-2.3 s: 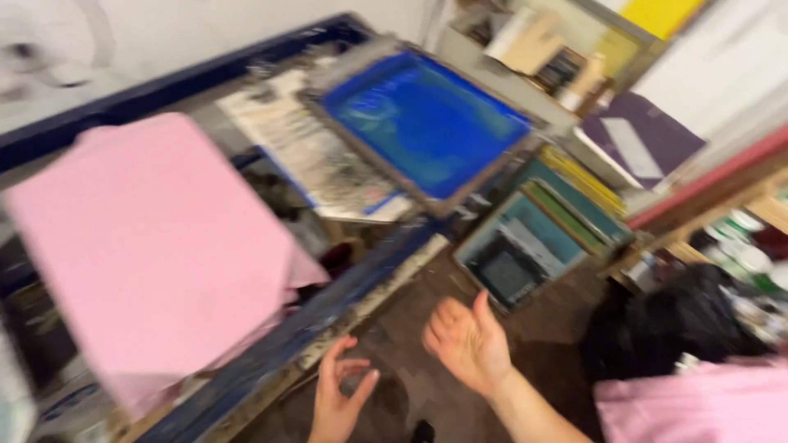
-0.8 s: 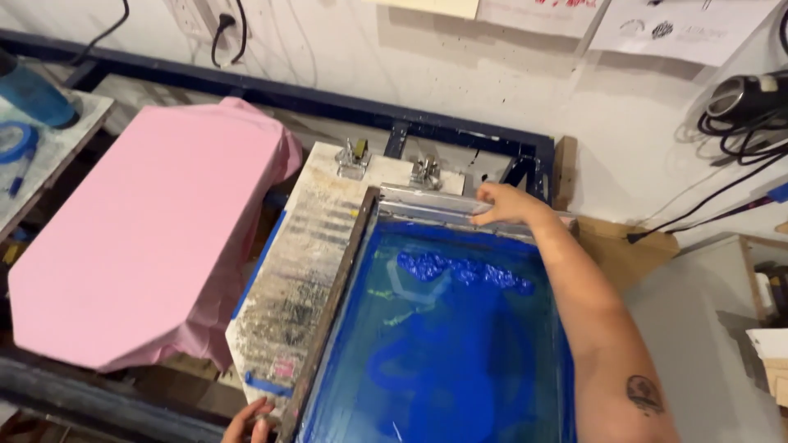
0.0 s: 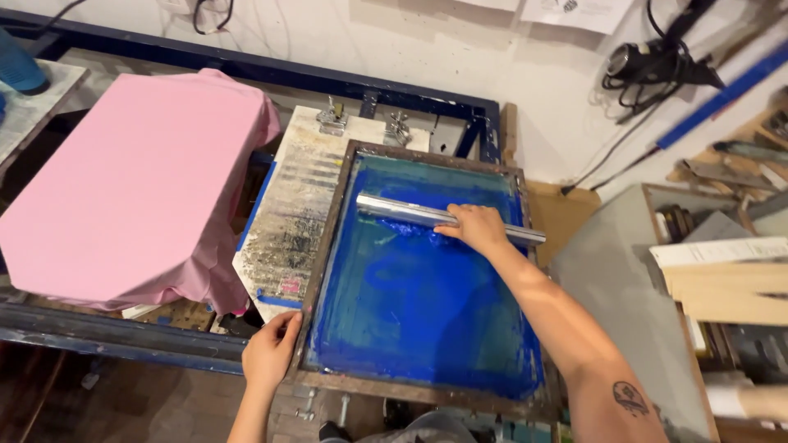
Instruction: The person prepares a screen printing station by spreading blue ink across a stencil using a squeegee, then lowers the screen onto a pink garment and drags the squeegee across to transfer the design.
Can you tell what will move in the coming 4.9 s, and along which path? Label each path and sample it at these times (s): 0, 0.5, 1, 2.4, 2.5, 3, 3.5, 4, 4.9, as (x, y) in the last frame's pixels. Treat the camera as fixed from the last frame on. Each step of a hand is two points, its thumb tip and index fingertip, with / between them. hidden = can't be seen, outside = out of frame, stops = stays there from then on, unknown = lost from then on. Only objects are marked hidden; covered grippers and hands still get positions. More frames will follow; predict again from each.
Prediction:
wooden screen printing frame with blue ink: (425, 273) (429, 271) (428, 270) (365, 211) (339, 189) (187, 129) (179, 146) (206, 169) (181, 204)
long metal squeegee: (449, 220) (436, 337) (451, 300) (501, 236) (474, 221) (255, 188) (197, 172) (230, 191) (203, 207)
left hand: (298, 316)/(303, 317) (301, 316)/(303, 316) (301, 314)/(302, 312) (199, 241)/(216, 258) (160, 235)/(182, 251) outside/(28, 192) (10, 183)/(47, 198) (41, 191)/(72, 205) (49, 223)/(58, 225)
right hand: (435, 231)/(456, 219) (432, 346)/(449, 334) (492, 271)/(485, 293) (536, 227)/(518, 232) (511, 217)/(496, 219) (314, 165)/(313, 148) (275, 177)/(289, 174) (313, 211)/(325, 217) (271, 207)/(296, 240)

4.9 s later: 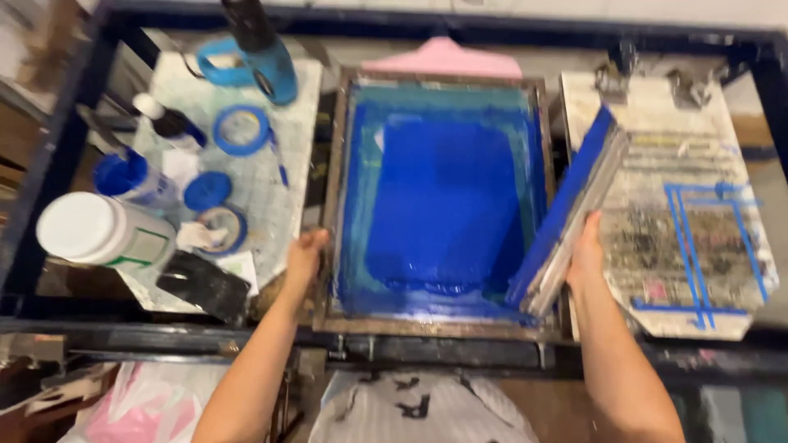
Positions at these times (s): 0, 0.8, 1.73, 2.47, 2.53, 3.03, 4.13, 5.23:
wooden screen printing frame with blue ink: (440, 197) (439, 189) (437, 168) stops
long metal squeegee: (571, 215) (456, 69) (440, 89) (451, 125) (452, 130) (458, 197) (437, 226) (450, 108)
left hand: (327, 234)/(322, 233) (420, 327)/(422, 314) (415, 300)/(417, 290) (403, 137)/(380, 127) (401, 142)/(381, 133) (400, 204)/(382, 195) (405, 241)/(377, 223) (408, 126)/(384, 105)
right hand: (594, 198)/(574, 222) (454, 84)/(469, 76) (445, 105)/(471, 94) (449, 138)/(484, 121) (450, 144)/(485, 128) (452, 211)/(493, 199) (452, 248)/(480, 232) (454, 121)/(477, 109)

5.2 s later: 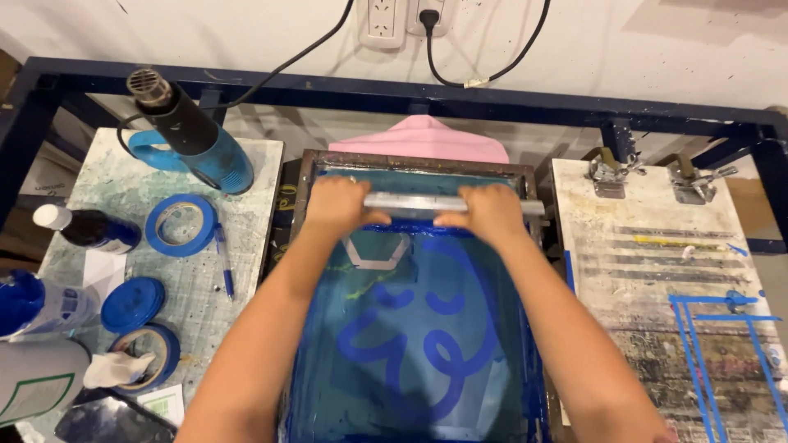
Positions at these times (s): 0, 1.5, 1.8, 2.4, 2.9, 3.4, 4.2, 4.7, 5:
long metal squeegee: (433, 207) (435, 264) (429, 191) (432, 225) (429, 306) (429, 403) (428, 216) (429, 244) (433, 215)
left hand: (386, 226)/(361, 200) (384, 291)/(359, 259) (381, 210)/(362, 191) (375, 233)/(357, 222) (365, 315)/(349, 300) (362, 412)/(344, 389) (384, 229)/(361, 214) (372, 254)/(359, 228) (374, 231)/(352, 214)
right hand: (437, 223)/(464, 208) (441, 290)/(479, 272) (433, 210)/(462, 198) (415, 240)/(457, 224) (410, 322)/(458, 308) (411, 418)/(463, 403) (421, 234)/(457, 213) (439, 258)/(461, 235) (440, 232)/(478, 217)

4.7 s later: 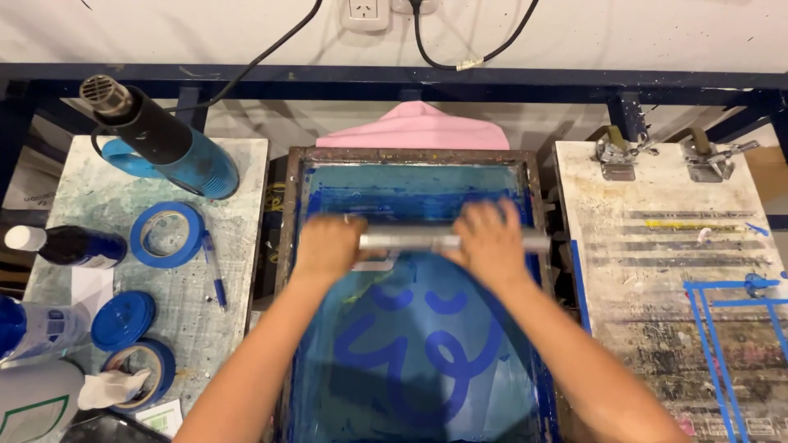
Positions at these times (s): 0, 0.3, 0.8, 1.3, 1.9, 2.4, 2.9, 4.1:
long metal squeegee: (431, 239) (433, 208) (428, 279) (427, 374) (437, 384) (441, 342) (485, 343) (434, 414)
left hand: (373, 251)/(357, 225) (373, 228)/(350, 210) (369, 299)/(341, 279) (369, 409)/(335, 374) (379, 420)/(341, 386) (368, 331)/(347, 298) unknown
right hand: (442, 253)/(463, 227) (441, 226)/(480, 208) (436, 299)/(482, 282) (440, 393)/(491, 374) (449, 414)/(495, 390) (528, 344)/(476, 345) (485, 341)/(465, 358) (435, 434)/(439, 409)

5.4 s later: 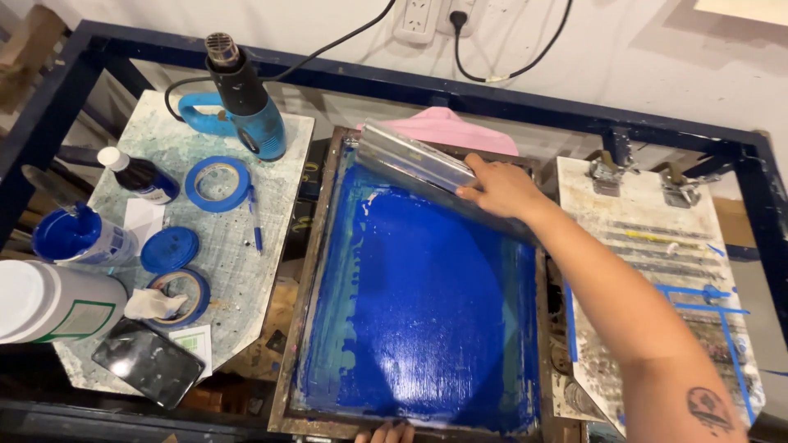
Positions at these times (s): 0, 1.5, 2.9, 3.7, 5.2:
long metal squeegee: (449, 176) (437, 166) (454, 237) (435, 350) (446, 177)
right hand: (457, 192)/(469, 176) (454, 174)/(476, 165) (451, 253)/(495, 242) (435, 367)/(485, 356) (449, 194)/(478, 179)

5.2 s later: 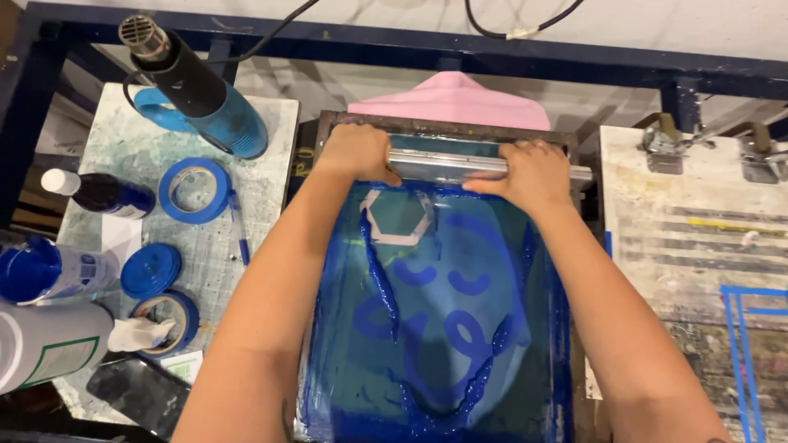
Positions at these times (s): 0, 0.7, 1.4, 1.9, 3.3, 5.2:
wooden screen printing frame with blue ink: (443, 281) (443, 281) (443, 281) (443, 281) (430, 267) (781, 335)
long metal squeegee: (465, 169) (455, 257) (449, 386) (450, 383) (587, 266) outside
left hand: (397, 184)/(379, 166) (380, 265)/(363, 252) (363, 384)/(346, 378) (376, 395)/(352, 368) (283, 338)/(291, 334) (599, 410)/(587, 401)
right hand: (468, 190)/(505, 167) (456, 277)/(510, 261) (452, 407)/(511, 395) (455, 408)/(506, 390) (594, 292)/(579, 301) outside

